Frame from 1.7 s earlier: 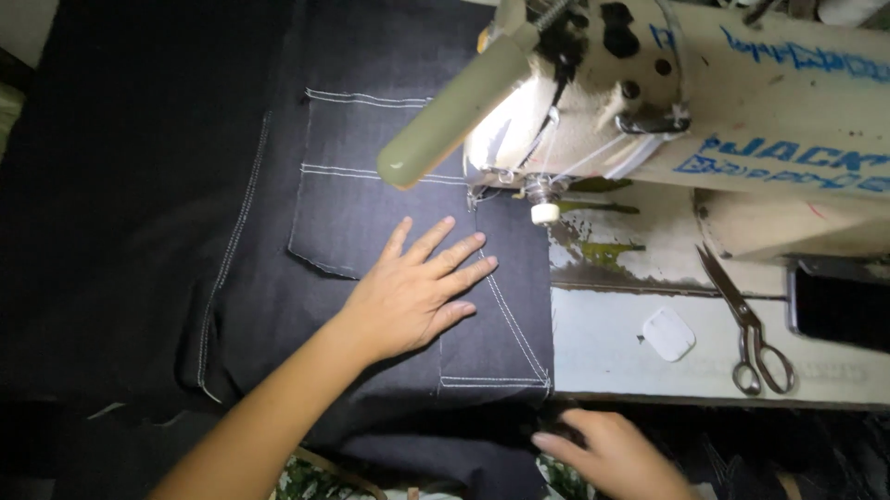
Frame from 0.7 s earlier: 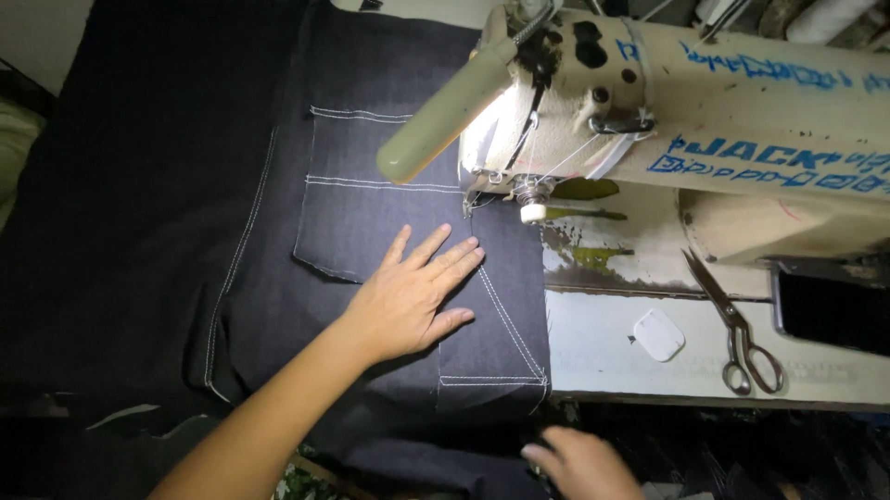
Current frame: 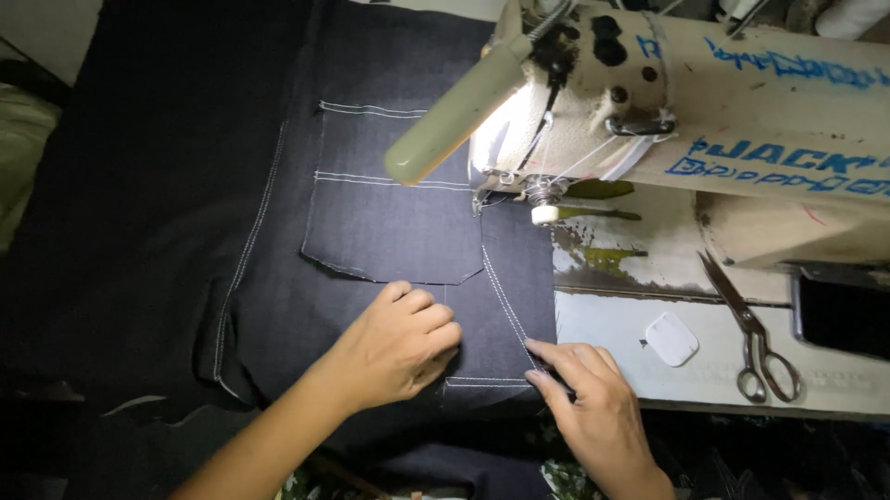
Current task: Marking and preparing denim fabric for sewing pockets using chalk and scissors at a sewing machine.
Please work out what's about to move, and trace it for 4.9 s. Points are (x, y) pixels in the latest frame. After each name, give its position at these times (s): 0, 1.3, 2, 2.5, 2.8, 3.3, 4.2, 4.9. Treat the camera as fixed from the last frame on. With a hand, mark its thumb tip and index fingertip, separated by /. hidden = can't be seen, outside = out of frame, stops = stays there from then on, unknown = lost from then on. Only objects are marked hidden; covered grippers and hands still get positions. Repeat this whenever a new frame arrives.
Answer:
large dark denim panel: (275, 225) (280, 223) (290, 238) (287, 247) (286, 246) (272, 237) (274, 240) (253, 240)
left hand: (450, 347)/(438, 347) (481, 368)/(485, 304) (489, 387)/(494, 322) (489, 440)/(518, 428) (467, 376)/(499, 361) (462, 357)/(472, 337) (470, 380)/(481, 330) (464, 378)/(470, 333)
right hand: (531, 378)/(528, 343) (565, 405)/(566, 407) outside/(516, 481) (563, 471)/(525, 454) (542, 481)/(516, 471) (535, 467)/(521, 473) (540, 391)/(554, 366) (508, 282)/(481, 266)

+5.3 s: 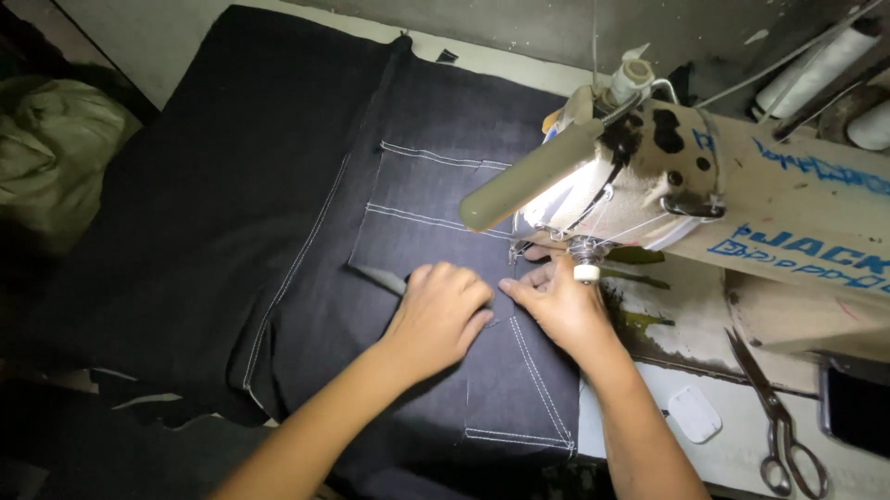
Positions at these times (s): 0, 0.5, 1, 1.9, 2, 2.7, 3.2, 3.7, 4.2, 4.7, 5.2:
left hand: (487, 314)/(486, 305) (477, 303)/(492, 283) (483, 313)/(497, 311) (486, 325)/(490, 323) (483, 321)/(489, 320) (483, 322)/(485, 306) (482, 324)/(477, 310) (481, 328)/(477, 311) (491, 328)/(489, 310) (493, 316)/(488, 313) (486, 327)/(483, 302)
right hand: (510, 286)/(529, 263) (508, 280)/(532, 256) (523, 316)/(519, 303) (510, 288)/(525, 271) (508, 292)/(515, 282) (529, 290)/(522, 276) (509, 302)/(526, 277) (501, 301)/(516, 276) (515, 297)/(512, 295) (513, 298)/(509, 297) (508, 318)/(505, 291)

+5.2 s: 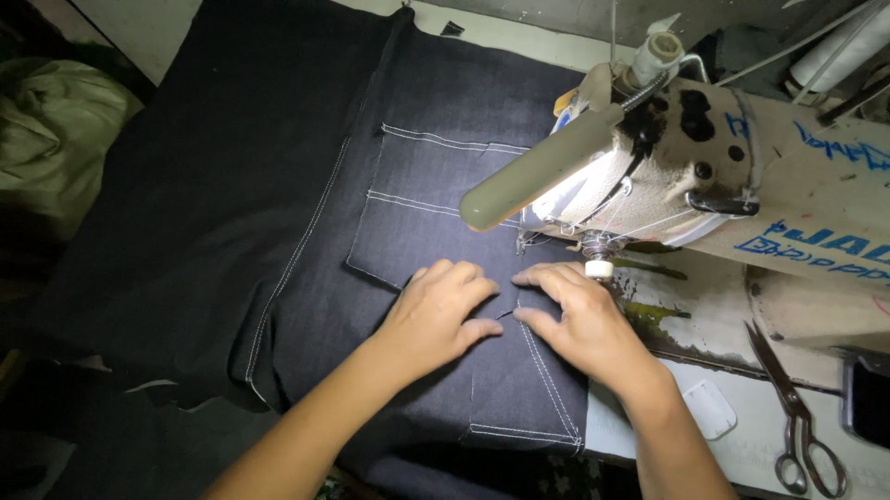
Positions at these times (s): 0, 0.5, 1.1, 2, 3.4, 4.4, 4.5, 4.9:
large dark denim panel: (318, 229) (318, 229) (318, 229) (318, 229) (318, 229) (318, 229) (319, 228) (303, 242)
denim pocket piece with white stitching: (441, 219) (442, 219) (443, 223) (442, 223) (433, 216) (441, 216) (441, 216) (428, 236)
left hand: (495, 323)/(493, 297) (490, 303)/(495, 309) (490, 324)/(488, 306) (493, 303)/(489, 303) (487, 309)/(515, 279) (489, 301)/(519, 279) (488, 300)/(520, 278) (474, 326)/(509, 303)
right hand: (519, 315)/(516, 286) (545, 296)/(526, 300) (521, 309)/(515, 301) (523, 304)/(519, 297) (668, 324)/(646, 311) (772, 305)/(767, 299) (790, 313)/(785, 307) unknown

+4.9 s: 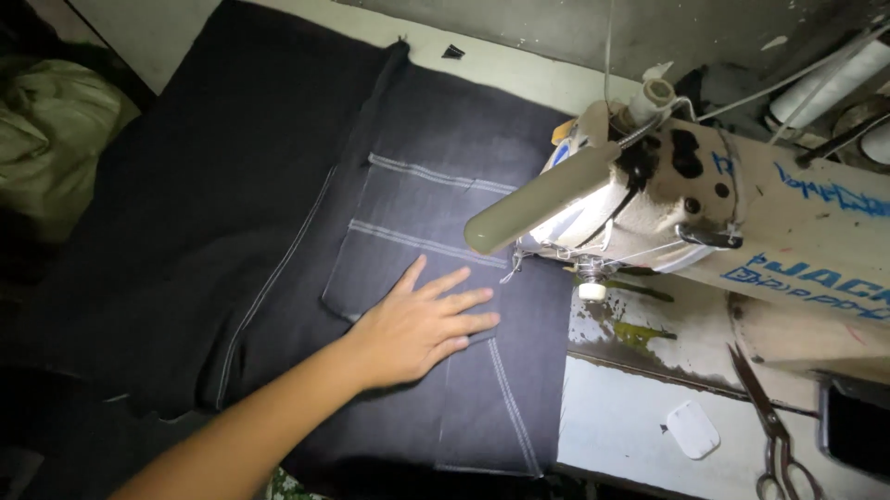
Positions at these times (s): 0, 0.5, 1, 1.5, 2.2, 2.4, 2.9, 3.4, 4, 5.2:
large dark denim panel: (299, 253) (268, 325) (262, 319) (266, 315) (270, 313) (269, 314) (284, 314) (293, 305) (308, 276) (307, 259)
denim pocket piece with white stitching: (423, 251) (399, 345) (395, 337) (400, 337) (404, 334) (403, 335) (414, 337) (418, 329) (428, 291) (434, 282)
left hand: (466, 342)/(500, 320) (439, 453)/(473, 424) (464, 437)/(469, 419) (457, 394)/(455, 391) (505, 266)/(491, 264) (491, 270)/(485, 277) (495, 336)/(505, 287) (501, 326)/(506, 277) (511, 278)/(525, 239) (467, 207)/(469, 205)

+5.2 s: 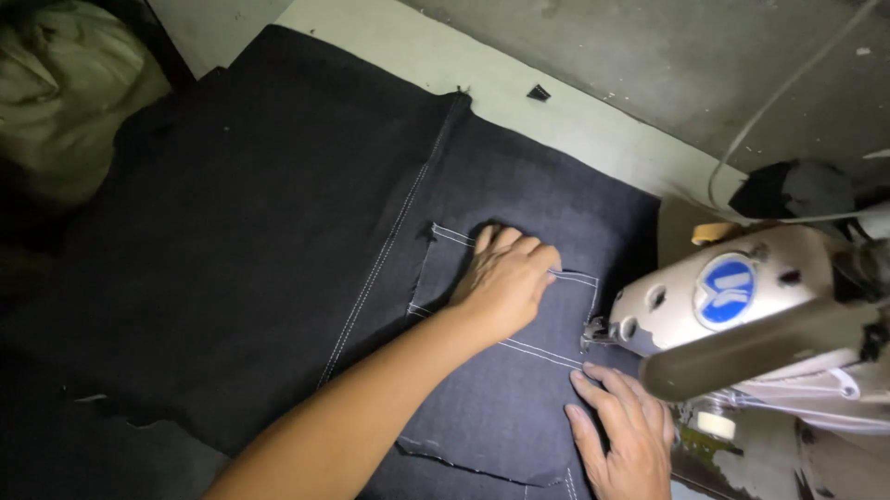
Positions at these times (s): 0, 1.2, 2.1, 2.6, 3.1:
large dark denim panel: (362, 308) (374, 355) (378, 337) (369, 335) (369, 335)
denim pocket piece with white stitching: (495, 354) (516, 381) (519, 369) (512, 369) (516, 363)
left hand: (547, 276)/(550, 276) (438, 470)/(481, 461) (431, 372)/(455, 378) (529, 479)/(546, 477) outside/(541, 483)
right hand: (571, 412)/(574, 380) outside/(588, 483) (631, 497)/(605, 461) (582, 470)/(604, 424) (583, 495)/(577, 471)

